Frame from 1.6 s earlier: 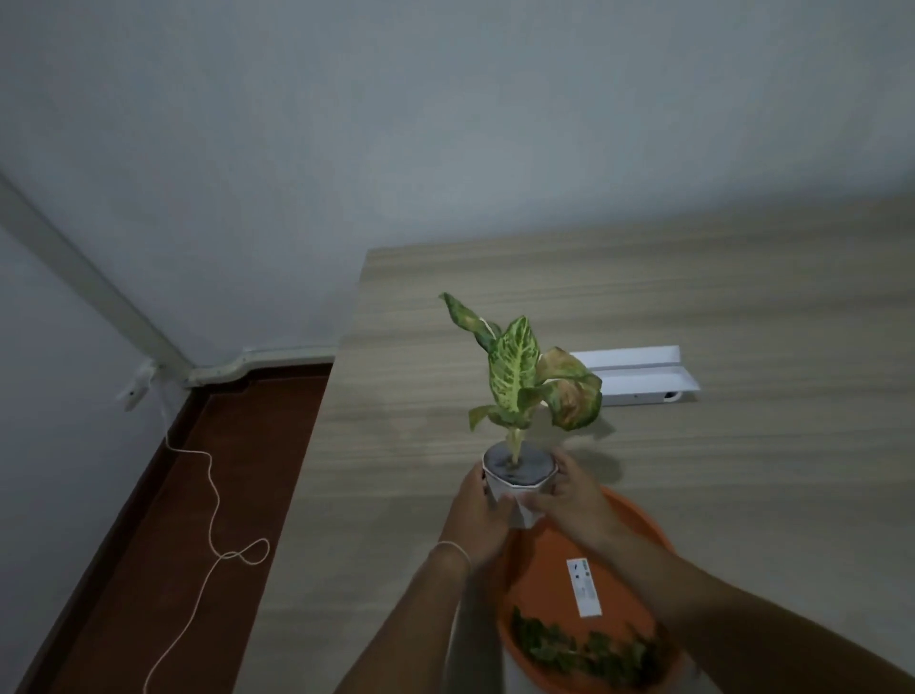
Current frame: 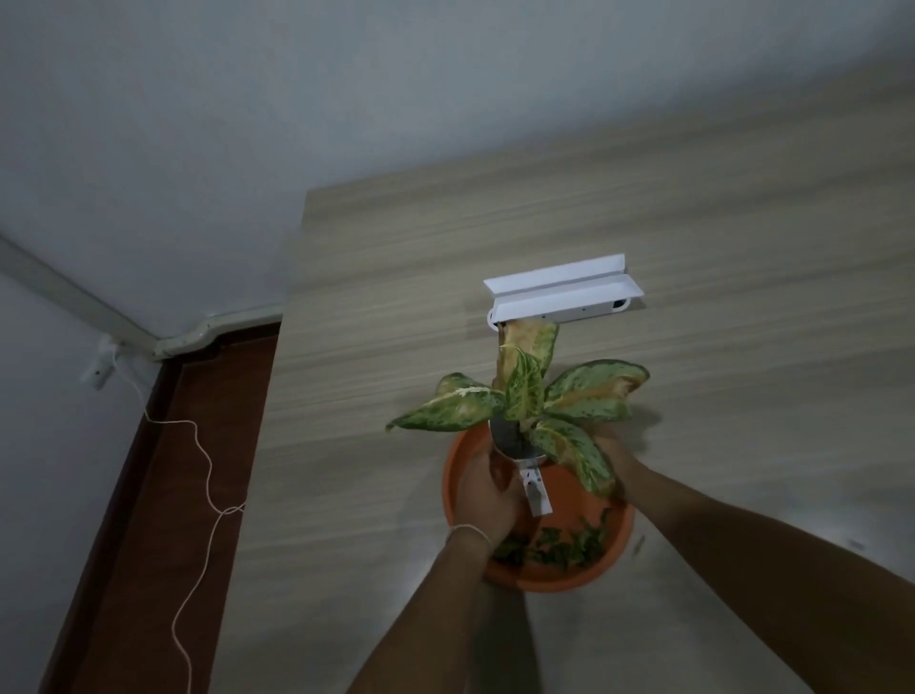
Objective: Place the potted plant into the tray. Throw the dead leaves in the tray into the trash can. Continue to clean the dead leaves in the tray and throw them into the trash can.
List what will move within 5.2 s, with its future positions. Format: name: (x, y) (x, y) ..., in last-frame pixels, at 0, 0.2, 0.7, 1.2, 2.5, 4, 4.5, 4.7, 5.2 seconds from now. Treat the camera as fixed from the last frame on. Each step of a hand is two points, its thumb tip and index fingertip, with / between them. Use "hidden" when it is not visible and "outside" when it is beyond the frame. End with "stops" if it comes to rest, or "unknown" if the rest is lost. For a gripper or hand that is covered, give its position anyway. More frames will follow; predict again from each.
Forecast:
bunch of dead leaves: (536, 551) (536, 551) (505, 540) (513, 517) (435, 527) outside stops
bunch of dead leaves: (572, 551) (572, 551) (572, 551) (572, 551) (572, 551) (572, 551) (572, 551) (572, 551) (544, 540)
left hand: (521, 471)/(510, 429) (510, 496)/(506, 467) (505, 549)/(493, 527) (505, 514)/(497, 511) (419, 590)/(424, 582) outside (420, 633)/(420, 613) (532, 561)/(523, 531) (552, 551)/(539, 548)
right hand: (582, 432)/(574, 432) (578, 460)/(570, 435) (514, 552)/(517, 534) (521, 511)/(522, 522) (466, 557)/(467, 563) outside (519, 575)/(514, 572) (580, 545)/(579, 537) (568, 554)/(557, 532)

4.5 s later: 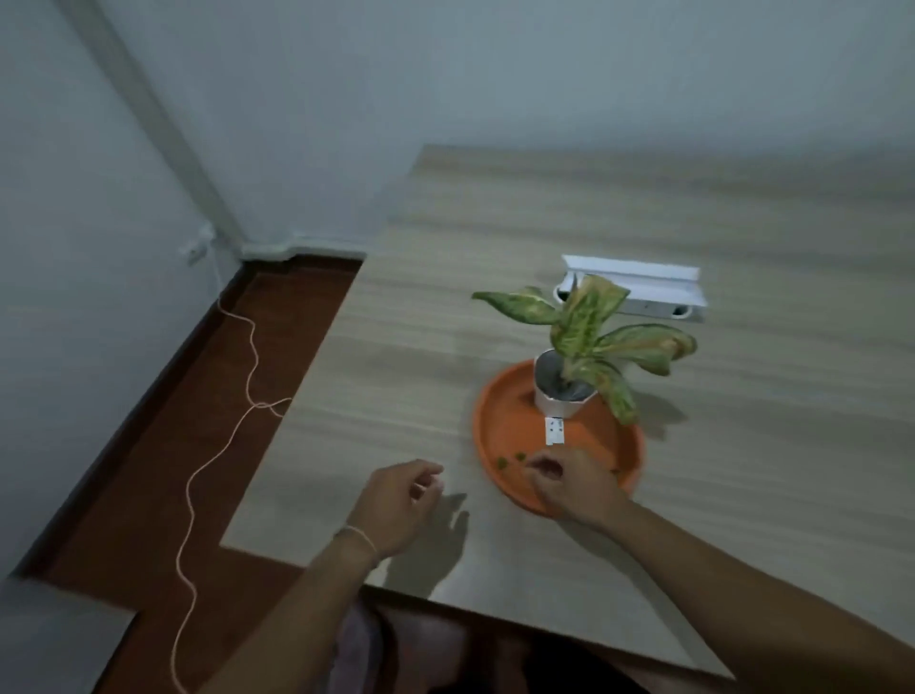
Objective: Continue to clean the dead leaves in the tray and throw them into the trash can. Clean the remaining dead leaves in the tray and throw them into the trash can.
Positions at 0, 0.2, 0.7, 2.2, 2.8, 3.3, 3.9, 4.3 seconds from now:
bunch of dead leaves: (558, 482) (558, 482) (546, 485) (291, 527) (295, 656) (322, 656) stops
left hand: (439, 486)/(441, 475) (543, 471)/(540, 450) (557, 481)/(546, 478) (204, 603)/(198, 590) outside (203, 693)/outside (224, 583)/(236, 581) (475, 453)/(470, 449)
right hand: (530, 475)/(525, 474) (585, 477)/(585, 475) (570, 489)/(564, 473) (263, 529)/(259, 530) (207, 674)/(206, 684) (221, 623)/(231, 658) (320, 544)/(315, 565) (541, 457)/(536, 453)

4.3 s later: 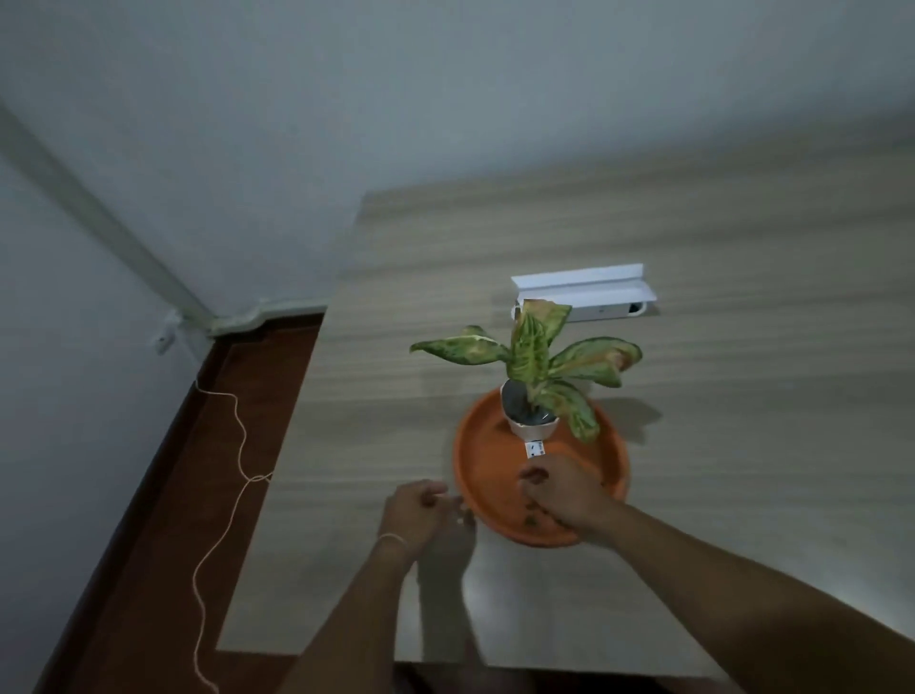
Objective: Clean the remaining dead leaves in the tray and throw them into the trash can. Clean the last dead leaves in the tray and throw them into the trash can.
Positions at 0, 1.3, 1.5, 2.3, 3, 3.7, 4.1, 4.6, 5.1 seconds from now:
small bunch of dead leaf scraps: hidden (544, 512) (543, 512) (521, 485) (339, 603) outside outside stops
left hand: (455, 499)/(451, 496) (553, 508)/(546, 515) (552, 509)/(546, 513) (515, 478)/(517, 484) outside outside outside outside (286, 641)/(293, 658)
right hand: (522, 490)/(517, 485) (558, 502)/(558, 503) (560, 499)/(557, 499) (548, 478)/(545, 490) (305, 631)/(296, 638) outside outside outside (363, 598)/(358, 578)

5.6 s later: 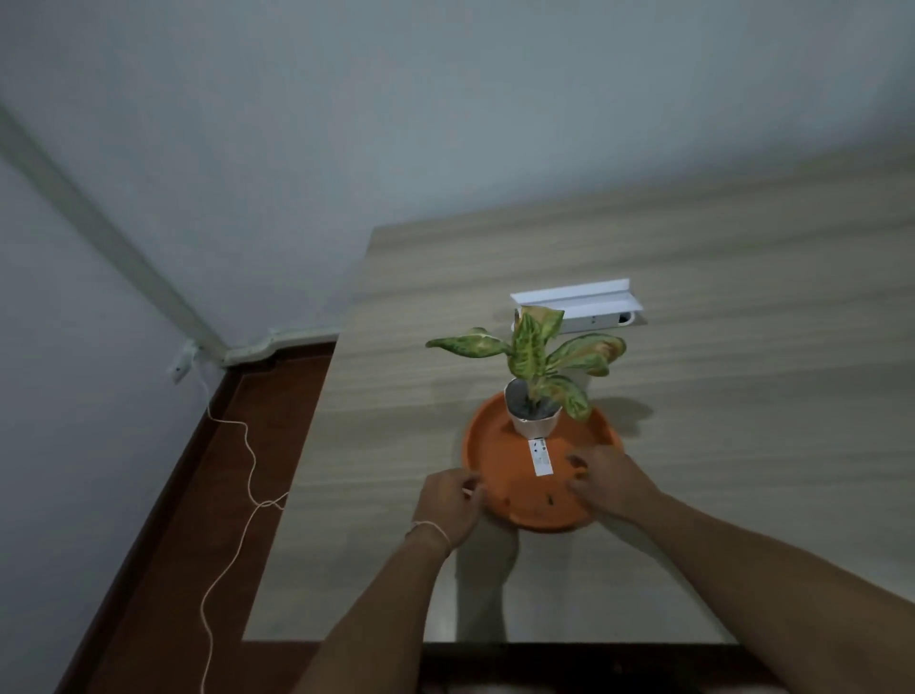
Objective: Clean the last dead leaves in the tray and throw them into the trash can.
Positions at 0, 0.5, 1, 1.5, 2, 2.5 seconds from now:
few tiny dead leaf bits: (546, 501) (546, 501) (571, 481) (573, 485) (503, 494) (340, 609)
left hand: (486, 486)/(485, 482) (563, 493)/(564, 494) (565, 486)/(566, 495) (563, 489)/(568, 497) (478, 509)/(484, 511) (319, 642)/(317, 638)
right hand: (569, 483)/(565, 466) (598, 489)/(592, 471) (589, 492)/(589, 481) (592, 482)/(594, 480) (525, 481)/(531, 482) (361, 580)/(372, 591)

